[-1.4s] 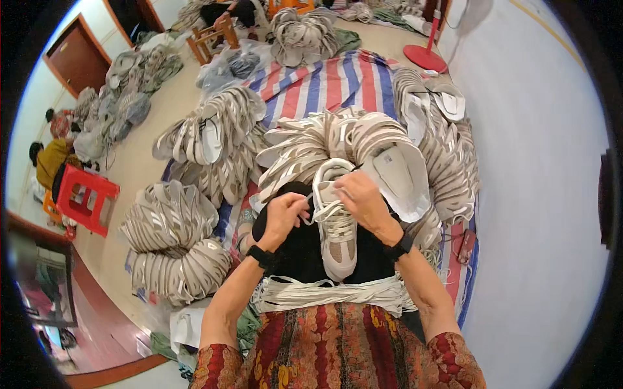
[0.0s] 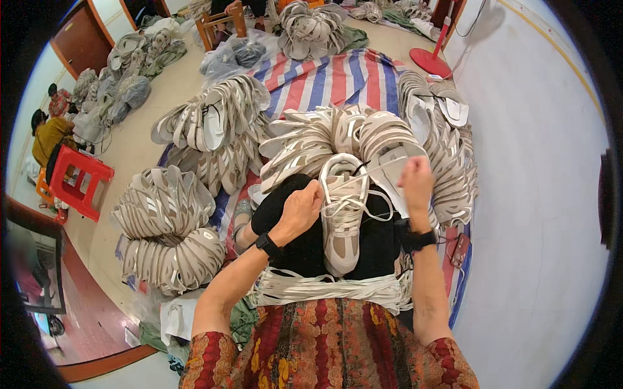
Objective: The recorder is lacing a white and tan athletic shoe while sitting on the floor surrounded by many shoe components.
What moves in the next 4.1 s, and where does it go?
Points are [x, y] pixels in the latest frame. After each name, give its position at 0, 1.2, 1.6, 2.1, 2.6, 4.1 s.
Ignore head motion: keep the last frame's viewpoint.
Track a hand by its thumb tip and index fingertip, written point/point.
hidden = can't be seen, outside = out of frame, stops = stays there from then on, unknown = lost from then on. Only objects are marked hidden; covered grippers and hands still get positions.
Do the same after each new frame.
cord-tied bundle of white and tan shoe uppers: [345, 151] [345, 151] [345, 151] [345, 151] [345, 151] [360, 155]
white shoelace: [349, 200] [340, 193] [345, 198] [345, 196] [339, 190] hidden
left hand: [320, 198]/[316, 197] [259, 174]/[256, 176] [322, 208]/[333, 195] [325, 217]/[328, 208] [307, 173]/[300, 149] [353, 154]/[346, 152]
right hand: [407, 160]/[405, 163] [372, 198]/[370, 188] [363, 204]/[359, 193] [358, 220]/[361, 210] [340, 189]/[348, 184] [411, 178]/[409, 169]

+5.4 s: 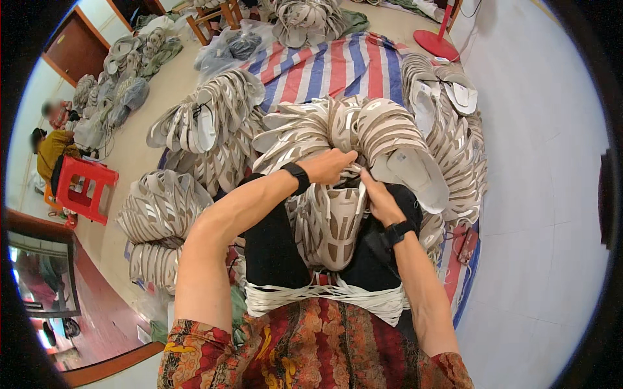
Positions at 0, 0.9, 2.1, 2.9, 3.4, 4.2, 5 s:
cord-tied bundle of white and tan shoe uppers: [343, 165] [329, 170] [336, 205] [343, 202] [343, 190] [355, 202] [345, 202]
left hand: [338, 174]/[347, 161] [284, 190]/[278, 205] [287, 251]/[290, 240] [333, 209]/[313, 170] [323, 169]/[315, 152] [351, 194]/[356, 180] [312, 198]/[313, 171]
right hand: [360, 171]/[353, 175] [356, 155]/[342, 160] [361, 178]/[345, 162] [388, 206]/[396, 170] [407, 200]/[407, 171] [354, 232]/[365, 183] [359, 285]/[365, 269]

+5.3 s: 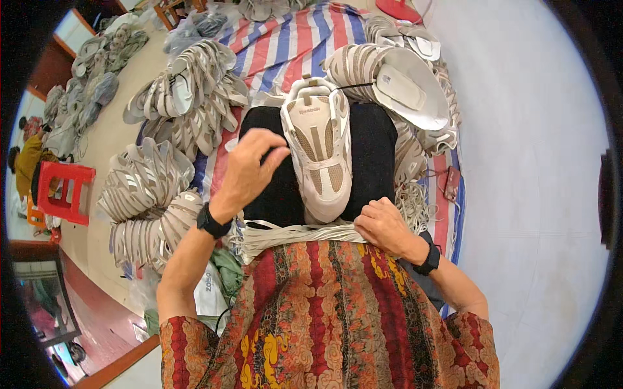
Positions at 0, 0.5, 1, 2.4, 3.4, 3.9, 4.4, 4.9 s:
white shoelace: hidden hidden [343, 220] [345, 189] [354, 106] [361, 113] [346, 151] [341, 157]
left hand: [282, 150]/[279, 143] [297, 187]/[294, 186] [321, 200]/[319, 202] [346, 196]/[342, 198] [324, 138]/[319, 91] [319, 117]/[317, 81] [321, 111]/[316, 82] [304, 138]/[298, 144]
right hand: [357, 230]/[361, 227] [356, 230]/[360, 225] [354, 222]/[353, 217] [344, 201]/[340, 189] [352, 100]/[353, 115] [362, 107]/[358, 117] [351, 151]/[348, 149] [348, 158]/[349, 155]

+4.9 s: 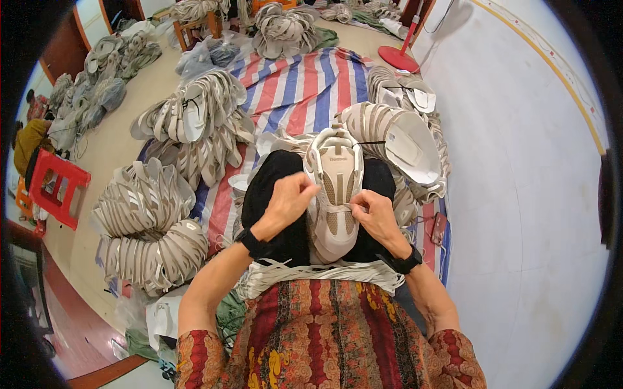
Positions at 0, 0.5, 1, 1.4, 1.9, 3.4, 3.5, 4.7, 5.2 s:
white shoelace: [348, 205] [338, 207] [338, 209] [336, 208] [338, 211] [271, 213] [275, 210] [332, 212] [322, 212]
left hand: [317, 185]/[310, 190] [326, 205]/[321, 212] [326, 208]/[320, 214] [328, 206]/[321, 213] [328, 210]/[320, 216] [143, 226]/[142, 226] [145, 224]/[144, 225] [131, 284]/[129, 289] [114, 351]/[113, 349]
right hand: [354, 206]/[355, 204] [352, 205]/[354, 205] [349, 207]/[351, 205] [346, 205]/[349, 205] [353, 208]/[352, 204] [349, 209]/[354, 211] [349, 208]/[355, 211] [494, 278]/[494, 283] [485, 306]/[487, 307]

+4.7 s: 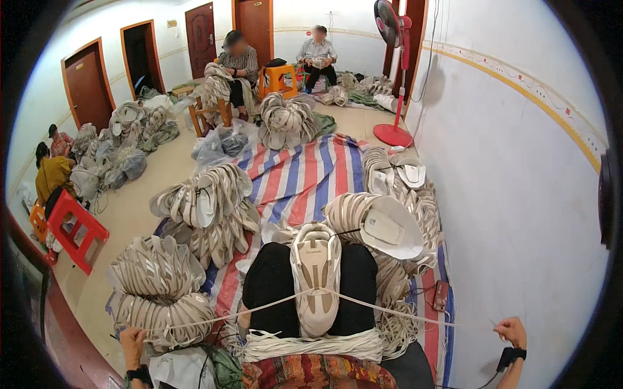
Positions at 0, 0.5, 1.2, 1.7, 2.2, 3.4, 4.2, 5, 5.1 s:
left hand: [141, 331]/[137, 335] [111, 381]/[110, 380] unknown
right hand: [496, 328]/[496, 332] [497, 355]/[499, 355] [540, 344]/[544, 345] unknown

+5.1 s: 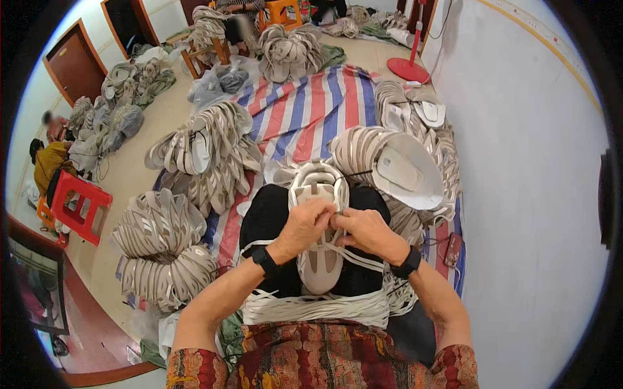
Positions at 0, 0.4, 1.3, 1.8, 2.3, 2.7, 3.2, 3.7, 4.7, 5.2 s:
white shoelace: [326, 245] [318, 244] [321, 243] [303, 243] [309, 250] [314, 249] [312, 247] [313, 249] [312, 240] [308, 233]
left hand: [329, 211]/[329, 210] [324, 228]/[326, 224] [313, 190]/[314, 183] [289, 222]/[289, 213] [307, 248]/[305, 249] [310, 249]/[310, 254] [309, 252]/[307, 248] [313, 247]/[308, 235] [309, 205]/[308, 207] [304, 190]/[308, 194]
right hand: [340, 241]/[336, 225] [332, 241]/[334, 224] [335, 242]/[339, 227] [314, 235]/[309, 229] [322, 242]/[316, 241] [324, 248]/[312, 241] [321, 251]/[317, 241] [322, 244]/[321, 239] [325, 196]/[328, 187] [318, 211]/[323, 208]

